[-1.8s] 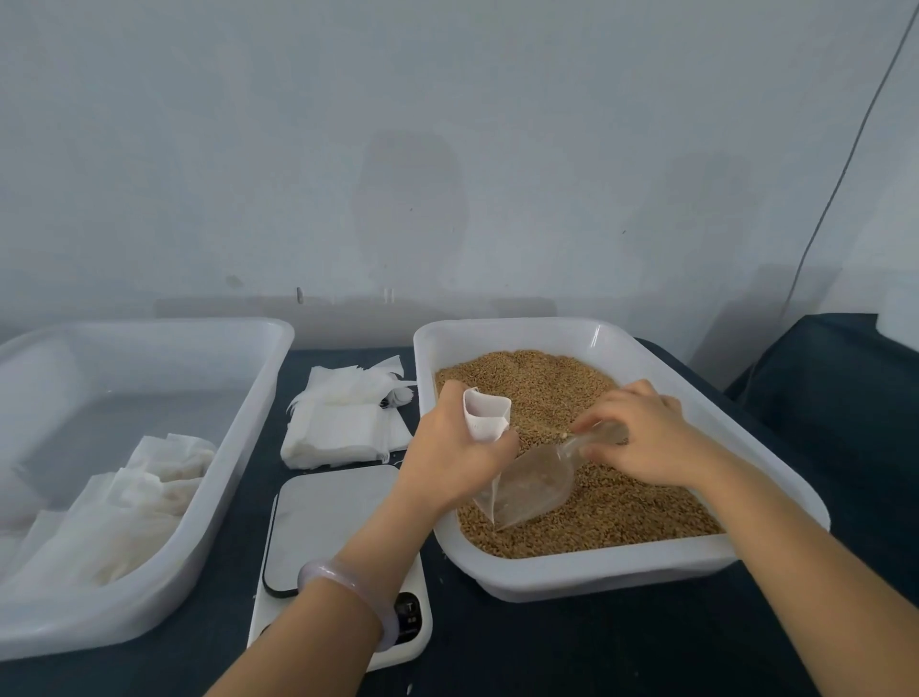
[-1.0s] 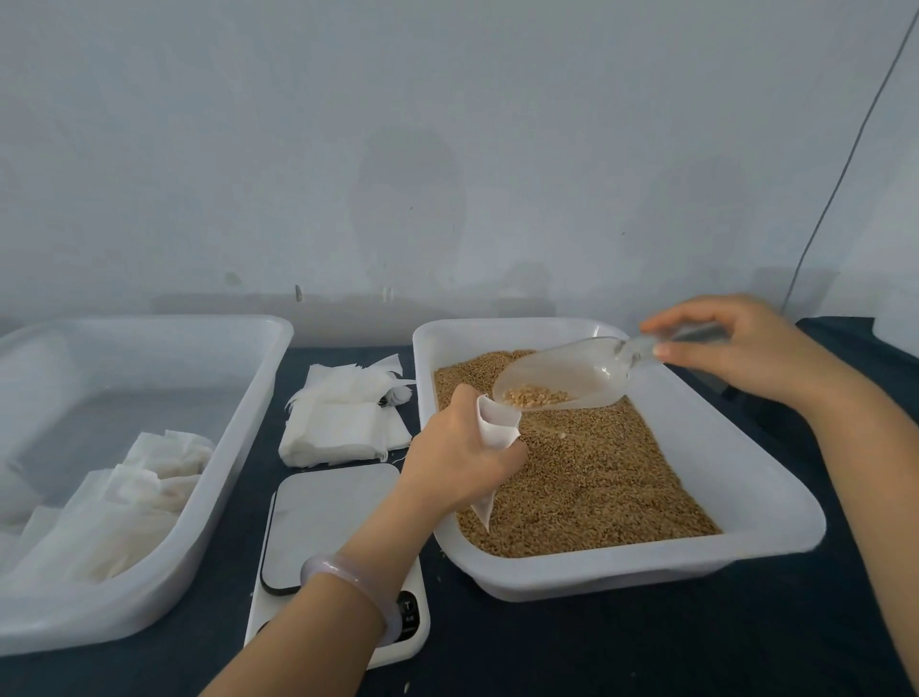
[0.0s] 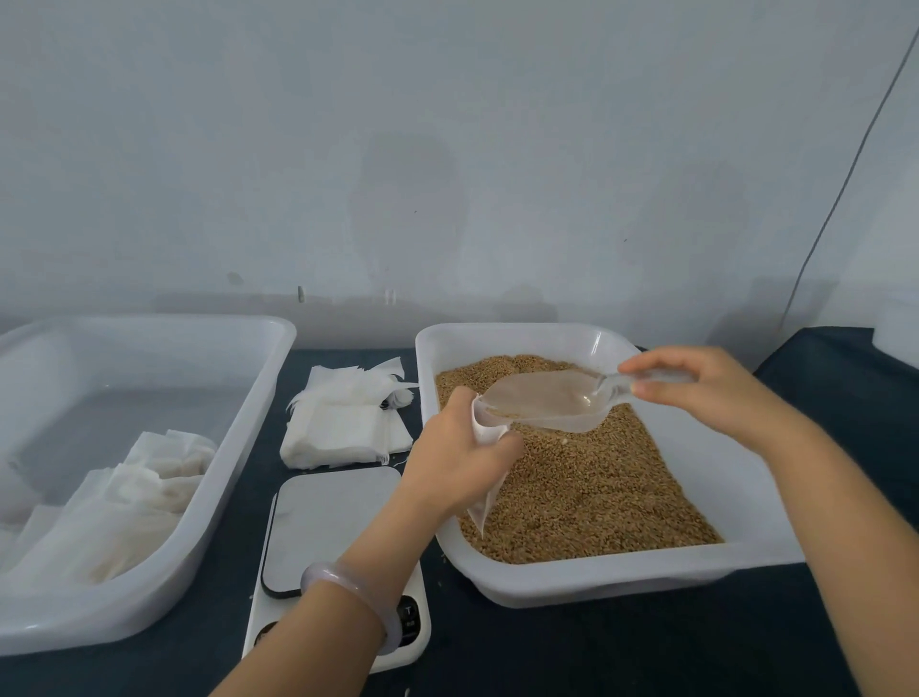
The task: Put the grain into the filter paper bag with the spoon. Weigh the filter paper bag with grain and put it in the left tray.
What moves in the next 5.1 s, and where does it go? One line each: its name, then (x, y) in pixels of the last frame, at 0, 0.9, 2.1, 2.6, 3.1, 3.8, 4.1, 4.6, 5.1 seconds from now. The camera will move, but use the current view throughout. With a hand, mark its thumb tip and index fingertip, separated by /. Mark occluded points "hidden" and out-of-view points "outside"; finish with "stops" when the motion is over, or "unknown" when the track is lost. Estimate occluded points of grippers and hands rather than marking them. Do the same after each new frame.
clear plastic scoop: (572, 398) (576, 475) stops
white filter paper bag: (488, 457) (480, 444) (333, 487) (338, 500) (340, 498) (338, 482) (338, 482) (337, 482) (339, 456)
left hand: (517, 428)/(486, 427) (501, 401)/(469, 425) (332, 493)/(293, 490) (336, 490)/(291, 500) (340, 499)/(310, 493) (331, 487)/(328, 464) (333, 488)/(327, 465) (333, 497)/(327, 473) (352, 473)/(343, 412)
right hand: (625, 384)/(614, 371) (467, 474)/(477, 454) (354, 464)/(363, 478) (347, 499)/(362, 507) (341, 501)/(366, 507) (323, 518)/(338, 466) (325, 516)/(336, 463) (322, 516)/(330, 457) (354, 426)/(341, 410)

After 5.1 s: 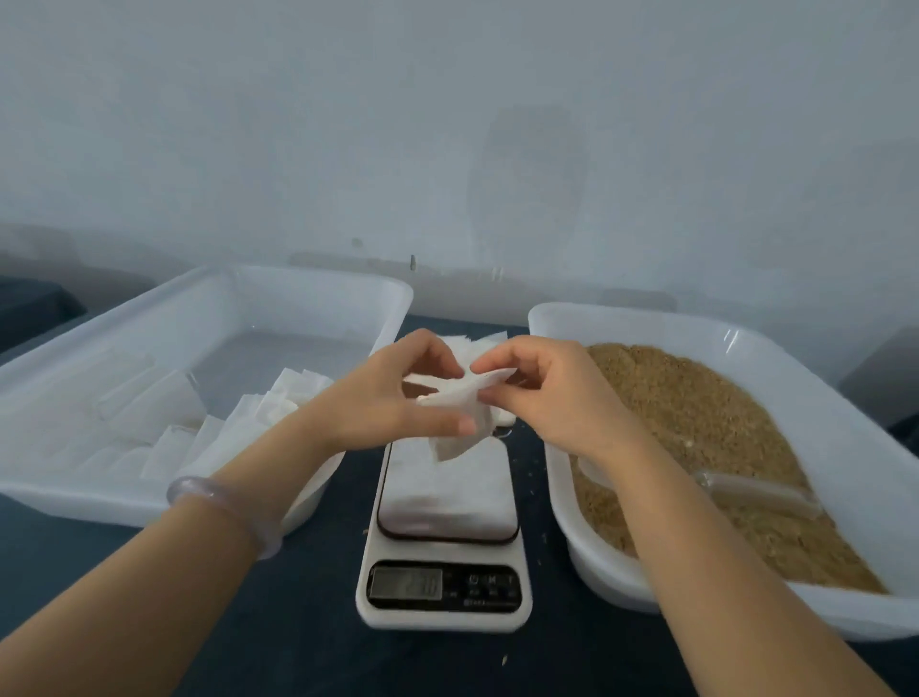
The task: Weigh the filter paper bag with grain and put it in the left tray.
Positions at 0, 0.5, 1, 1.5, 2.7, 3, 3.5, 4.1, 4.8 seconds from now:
clear plastic scoop: (696, 483) (696, 483) (696, 483) (672, 479) (745, 398) (752, 367) (798, 334) (796, 346) (780, 355)
white filter paper bag: (462, 414) (522, 431) (578, 457) (600, 391) (572, 389) (593, 383) (631, 386) (626, 387) (622, 383)
left hand: (477, 432)/(468, 372) (552, 496)/(552, 487) (580, 514)/(570, 487) (626, 454)/(611, 411) (572, 410)/(554, 389) (600, 421)/(578, 394) (652, 424)/(616, 400) (648, 422)/(611, 404) (644, 414)/(607, 400)
right hand: (478, 388)/(470, 369) (537, 433)/(551, 379) (626, 458)/(631, 441) (719, 505)/(708, 477) (827, 406)/(812, 375) (832, 365)/(817, 330) (871, 308)/(855, 275) (864, 325)/(862, 290) (845, 351)/(834, 313)

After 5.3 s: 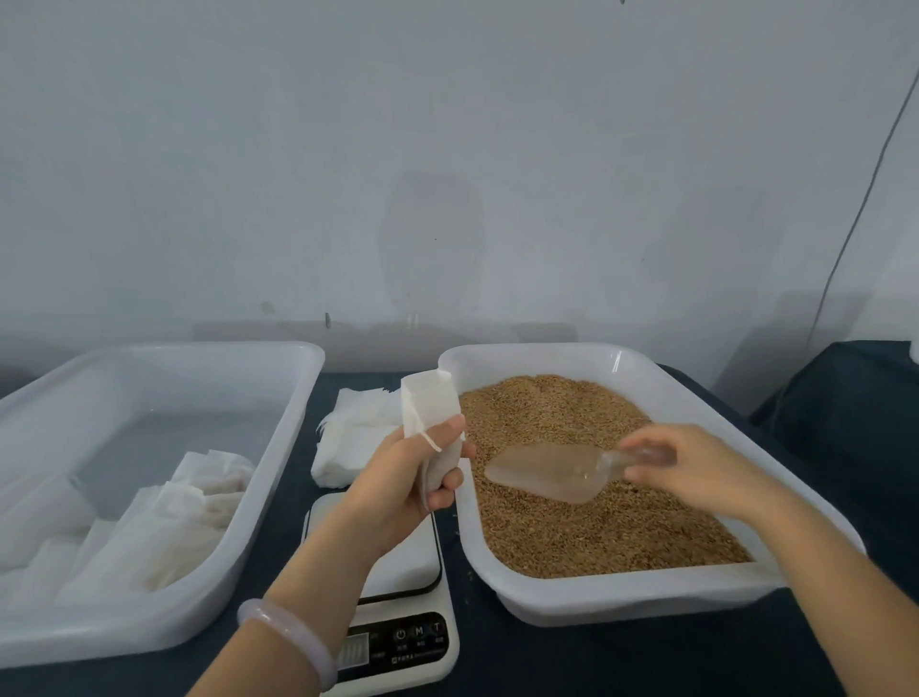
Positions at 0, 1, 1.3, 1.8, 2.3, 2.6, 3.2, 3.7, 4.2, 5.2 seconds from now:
clear plastic scoop: (577, 470) (541, 516) stops
white filter paper bag: (432, 428) (351, 469) (359, 498) (365, 509) (365, 509) (362, 498) (361, 499) (362, 500) (366, 451) (567, 436)
left hand: (464, 425)/(468, 426) (342, 471)/(326, 466) (344, 489)/(315, 489) (346, 500)/(318, 492) (351, 498)/(338, 499) (334, 486)/(353, 467) (334, 482)/(349, 465) (354, 476)/(352, 470) (344, 423)/(340, 434) (323, 428)/(321, 420)
right hand: (619, 475)/(607, 450) (347, 481)/(360, 471) (383, 494)/(393, 492) (368, 523)/(396, 512) (374, 523)/(399, 507) (353, 526)/(372, 475) (352, 523)/(365, 464) (355, 516)/(370, 477) (334, 490)/(350, 420) (584, 466)/(586, 456)

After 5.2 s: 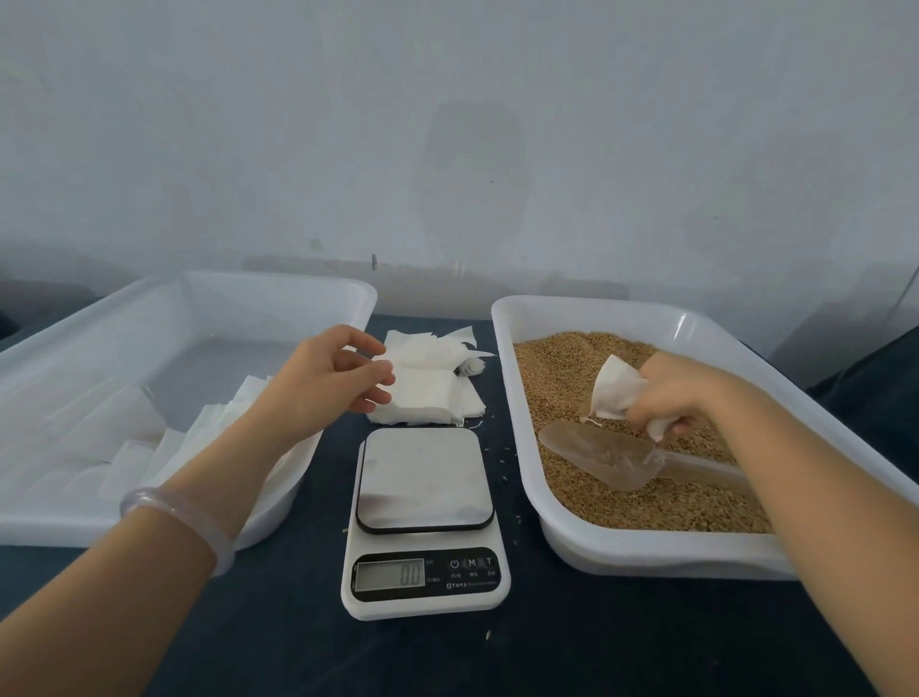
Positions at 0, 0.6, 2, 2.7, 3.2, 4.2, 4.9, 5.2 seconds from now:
white filter paper bag: (626, 395) (631, 390) (427, 401) (425, 434) (425, 452) (421, 448) (422, 447) (424, 436)
left hand: (385, 363)/(383, 355) (384, 364)/(384, 356) (410, 366)/(414, 393) (413, 421)/(402, 424) (417, 450)/(400, 455) (416, 442)/(415, 423) (415, 440)/(414, 425) (422, 434)/(399, 444)
right hand: (642, 426)/(644, 417) (648, 424)/(647, 413) (431, 390)/(453, 402) (427, 435)/(463, 429) (437, 457)/(440, 460) (417, 454)/(416, 434) (418, 446)/(420, 435) (411, 421)/(424, 427)

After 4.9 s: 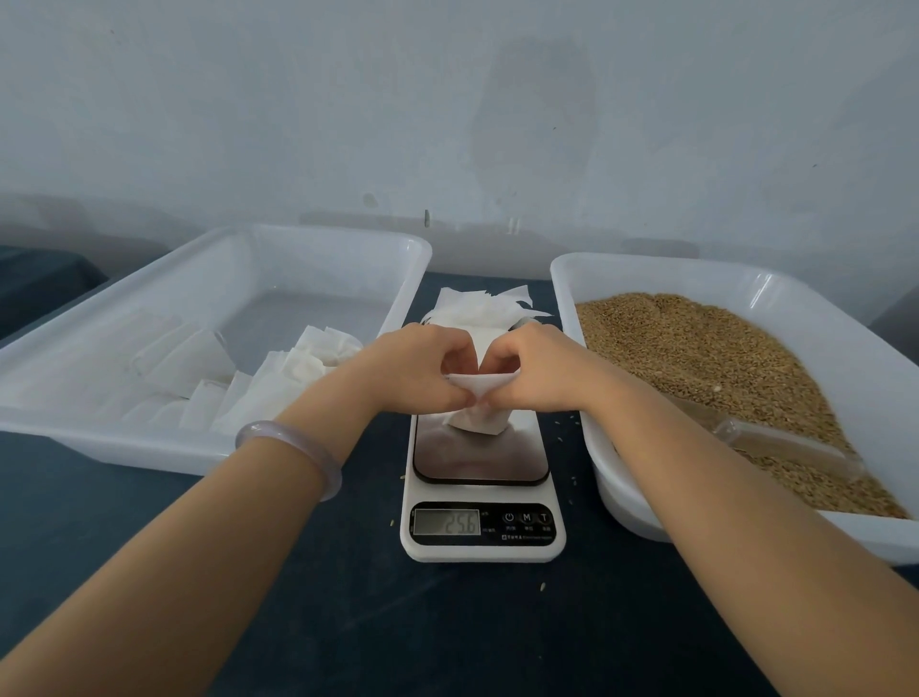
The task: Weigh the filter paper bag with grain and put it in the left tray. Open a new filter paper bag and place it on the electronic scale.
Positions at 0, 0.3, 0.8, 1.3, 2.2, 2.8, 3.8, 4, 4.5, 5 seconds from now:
white filter paper bag: (481, 401) (483, 389) (378, 301) (321, 368) (229, 331) (229, 354) stops
white filter paper bag: hidden hidden hidden hidden hidden hidden hidden hidden (488, 332) (477, 385)
left hand: (474, 394)/(473, 379) (482, 388)/(458, 396) (367, 294)/(353, 306) (307, 383)/(318, 371) (217, 342)/(223, 343) (228, 355)/(220, 349) (473, 354)/(472, 351) (474, 353)/(471, 352) (475, 307)/(478, 317) (469, 372)/(487, 349)
right hand: (477, 400)/(479, 389) (471, 374)/(485, 380) (382, 301)/(386, 283) (325, 347)/(319, 342) (245, 375)/(234, 344) (268, 382)/(259, 367) (504, 332)/(493, 338) (507, 325)/(496, 331) (507, 339)/(501, 297) (496, 347)/(502, 319)

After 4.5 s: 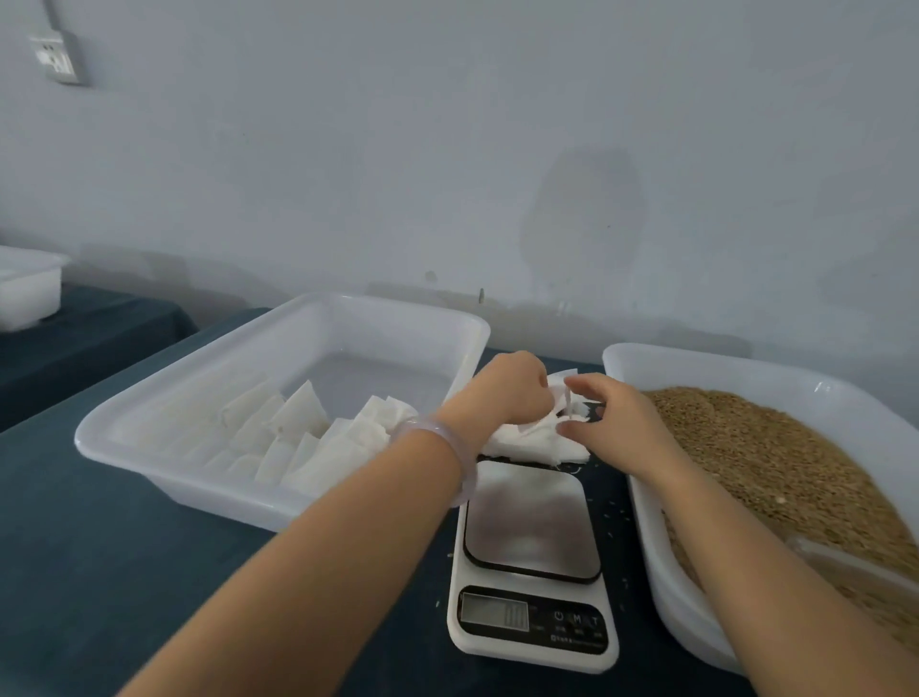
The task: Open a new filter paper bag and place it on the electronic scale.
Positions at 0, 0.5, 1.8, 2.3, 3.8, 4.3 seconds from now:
white filter paper bag: (543, 417) (534, 471) (464, 358) (490, 372) (552, 454) (534, 491)
white filter paper bag: hidden (603, 499) (546, 372) (557, 426) stops
left hand: (532, 391)/(534, 401) (525, 456)/(544, 435) (444, 380)/(452, 358) (475, 379)/(488, 371) (567, 459)/(561, 483) (557, 521)/(567, 513)
right hand: (561, 426)/(557, 383) (555, 437)/(563, 409) (559, 325)/(569, 312) (536, 380)/(525, 370) (592, 416)/(595, 439) (570, 457)/(572, 487)

